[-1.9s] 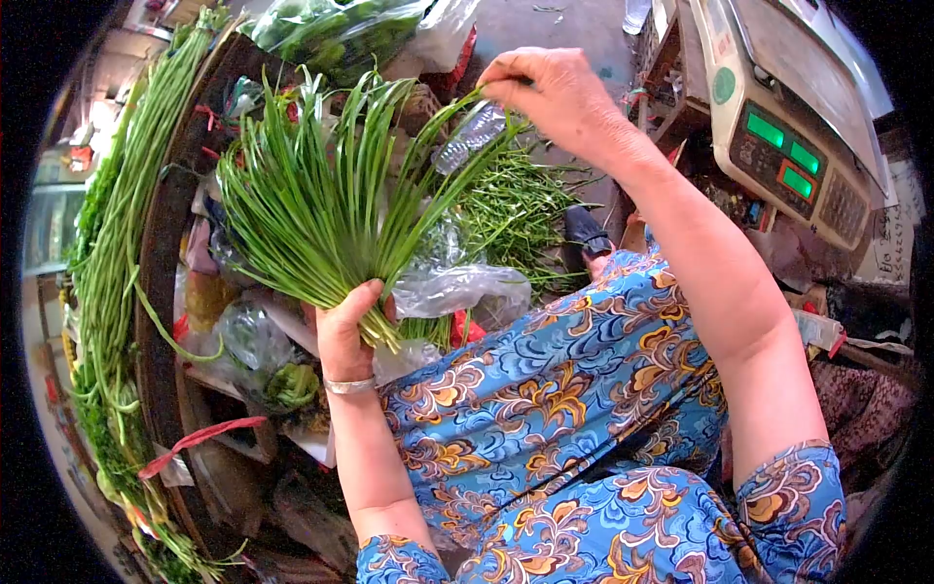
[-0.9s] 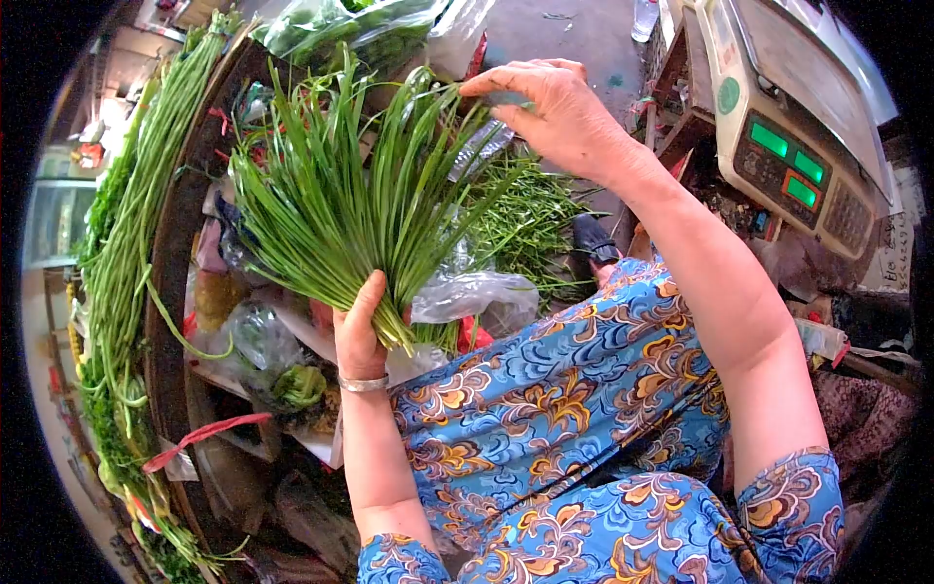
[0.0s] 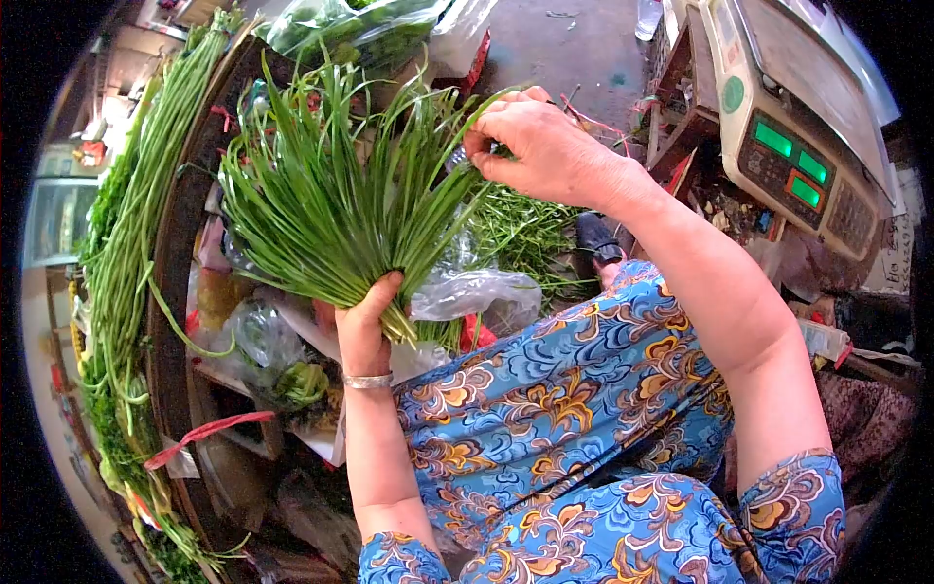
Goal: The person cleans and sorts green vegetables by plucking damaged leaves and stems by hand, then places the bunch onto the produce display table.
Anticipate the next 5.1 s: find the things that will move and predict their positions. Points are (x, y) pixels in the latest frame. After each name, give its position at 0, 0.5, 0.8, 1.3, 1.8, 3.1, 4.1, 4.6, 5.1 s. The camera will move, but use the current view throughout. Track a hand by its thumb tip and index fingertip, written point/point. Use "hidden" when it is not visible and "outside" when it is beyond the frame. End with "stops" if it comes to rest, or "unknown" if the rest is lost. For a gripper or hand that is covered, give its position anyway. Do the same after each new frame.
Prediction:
bunch of green garlic chives: (347, 204) (357, 207) (368, 205) (372, 205) (373, 209) (399, 213) stops
left hand: (392, 277)/(383, 260) (394, 278)/(379, 260) (405, 278)/(391, 257) (409, 284)/(395, 260) (397, 289)/(387, 271) (412, 301)/(399, 273) (415, 307)/(403, 275) stops
right hand: (484, 162)/(487, 155) (499, 104)/(507, 100) (468, 129)/(459, 112) (496, 102)/(494, 96) (516, 98)/(508, 80) (506, 105)/(493, 91) (478, 156)/(480, 140) (462, 156)/(454, 143) (457, 188)/(443, 172)

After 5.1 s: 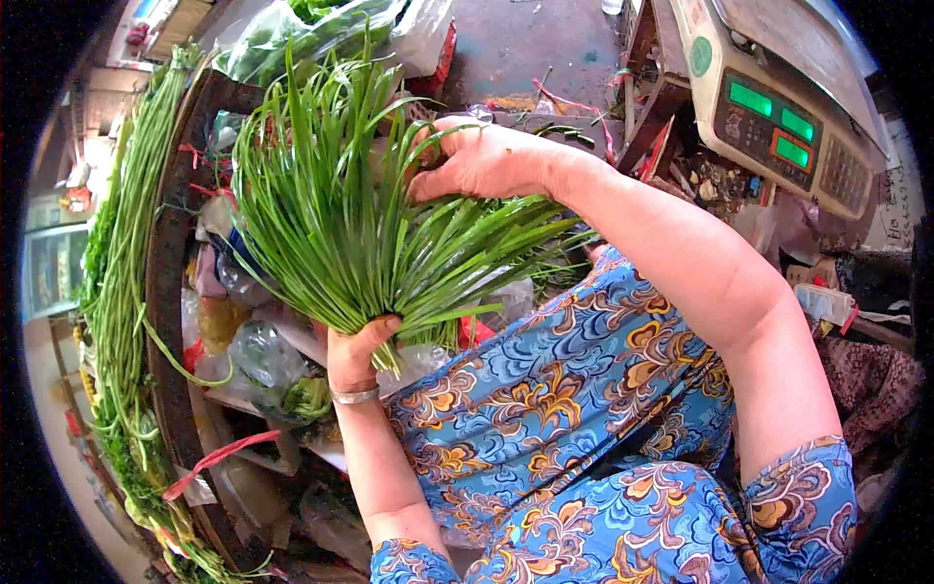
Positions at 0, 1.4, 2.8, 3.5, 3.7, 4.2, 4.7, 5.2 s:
left hand: (389, 321)/(378, 292) (386, 306)/(371, 284) (359, 287)/(356, 265) (390, 285)/(372, 258) (397, 288)/(378, 258) (375, 291)/(359, 263) (378, 288)/(362, 259) (387, 305)/(363, 255)
right hand: (407, 198)/(393, 184) (439, 93)/(423, 80) (431, 191)/(424, 179) (407, 180)/(418, 164) (415, 193)/(419, 181) (429, 103)/(446, 97) (414, 120)/(433, 113) (404, 261)/(410, 242)

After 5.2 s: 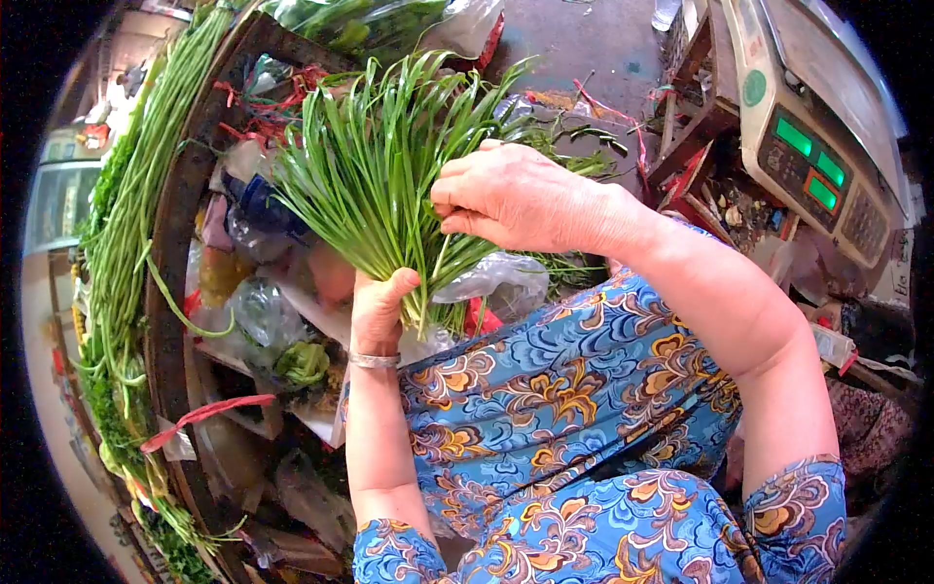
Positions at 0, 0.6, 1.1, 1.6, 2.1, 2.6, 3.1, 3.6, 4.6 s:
bunch of green garlic chives: (397, 184) (404, 185) (405, 178) (400, 179) (382, 193) (403, 197) (424, 200) stops
left hand: (420, 273)/(396, 220) (433, 264)/(418, 228) (424, 268)/(411, 233) (414, 285)/(401, 252) (408, 296)/(395, 263) unknown
right hand: (449, 229)/(457, 211) (453, 164)/(463, 154) (515, 56)/(532, 48) (539, 52)/(527, 13) (517, 105)/(510, 87) (538, 53)/(527, 46) (477, 127)/(458, 109) (492, 71)/(484, 64) (474, 167)/(478, 147)

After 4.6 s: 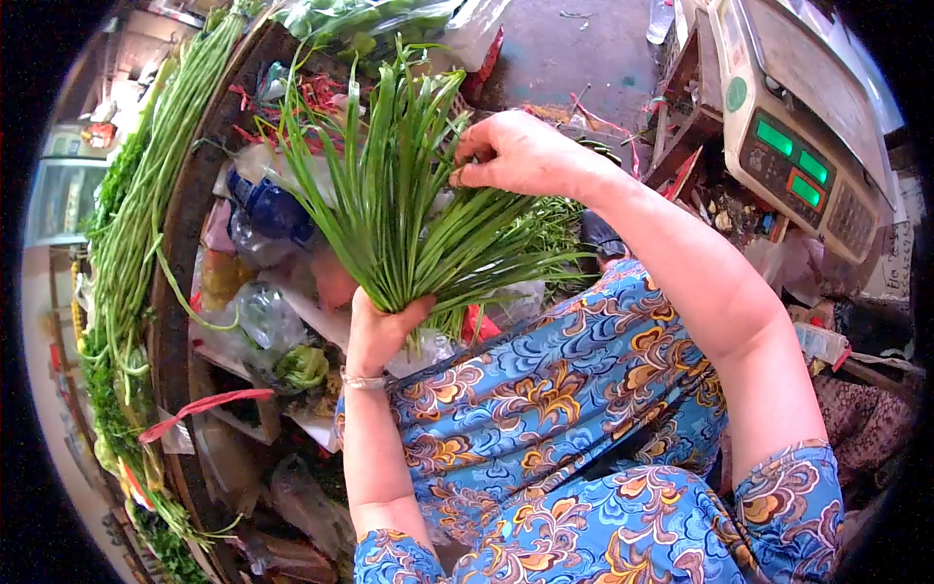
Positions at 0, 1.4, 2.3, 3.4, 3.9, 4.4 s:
left hand: (428, 298)/(422, 274) (406, 306)/(398, 276) (421, 311)/(413, 278) (420, 307)/(414, 271) (429, 301)/(421, 265) (437, 305)/(432, 265)
right hand: (467, 181)/(470, 163) (513, 100)/(504, 89) (476, 110)/(461, 77) (498, 67)/(486, 72) (470, 115)/(454, 109) (462, 165)/(463, 160)

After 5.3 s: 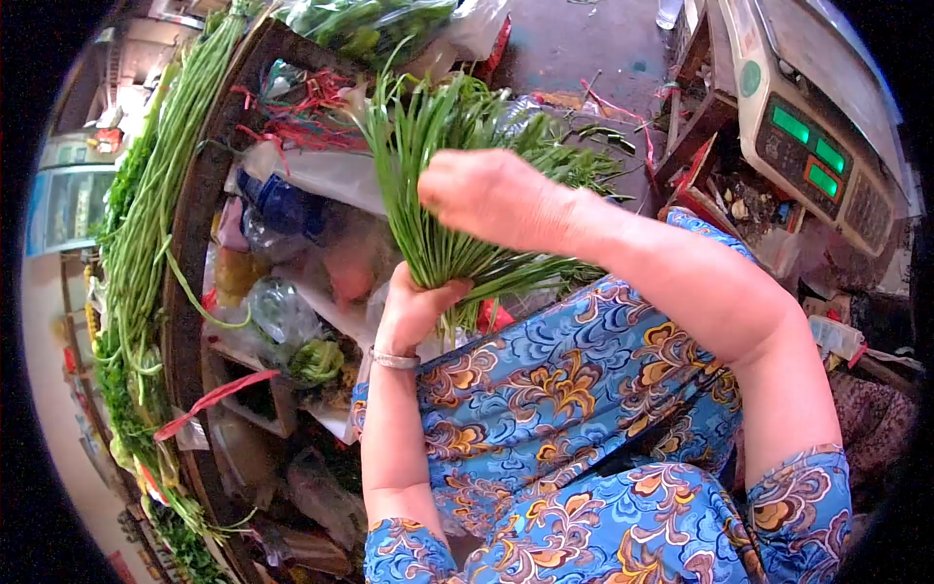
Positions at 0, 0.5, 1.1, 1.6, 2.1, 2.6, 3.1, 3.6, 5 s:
bunch of green garlic chives: (445, 231) (431, 193) (433, 195) (433, 189) (431, 192) (426, 184) (430, 187) (431, 191) (446, 204)
left hand: (468, 286)/(464, 260) (436, 280)/(431, 255) (437, 289)/(431, 261) (436, 283)/(434, 269) (438, 284)/(432, 259) (433, 283)/(427, 257) (430, 283)/(426, 264) (430, 284)/(427, 265) (445, 300)/(434, 263)
right hand: (445, 207)/(445, 200) outside (524, 97)/(509, 75) (475, 100)/(485, 100) (465, 100)/(461, 91) (478, 101)/(481, 101) (538, 30)/(531, 27) (518, 31)/(510, 18) (500, 85)/(483, 68)

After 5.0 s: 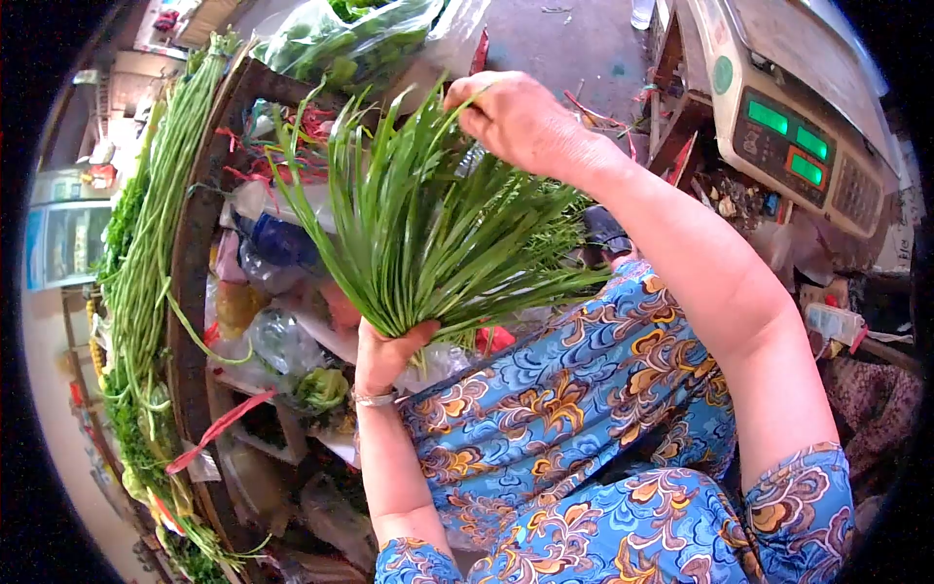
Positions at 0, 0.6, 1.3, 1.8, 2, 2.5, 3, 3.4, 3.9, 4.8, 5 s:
bunch of green garlic chives: (426, 234) (449, 233) (482, 242) (473, 240) (468, 240) (469, 249) (443, 238) (445, 238) (433, 241) (431, 242) (437, 247)
left hand: (432, 327)/(419, 293) (443, 327)/(443, 305) (458, 329)/(458, 310) (449, 330)/(448, 312) (446, 330)/(446, 310) (449, 321)/(448, 301) (436, 327)/(434, 304) (441, 341)/(435, 304) (429, 345)/(421, 310) (432, 338)/(424, 300) (438, 337)/(429, 300)
right hand: (464, 113)/(447, 97) (481, 51)/(457, 46) (453, 127)/(463, 125) (489, 63)/(486, 63) (518, 35)/(518, 40) (437, 215)/(443, 183) (463, 90)/(466, 47) (469, 96)/(474, 97) (486, 73)/(476, 63) (437, 165)/(435, 101) (430, 198)/(428, 165)

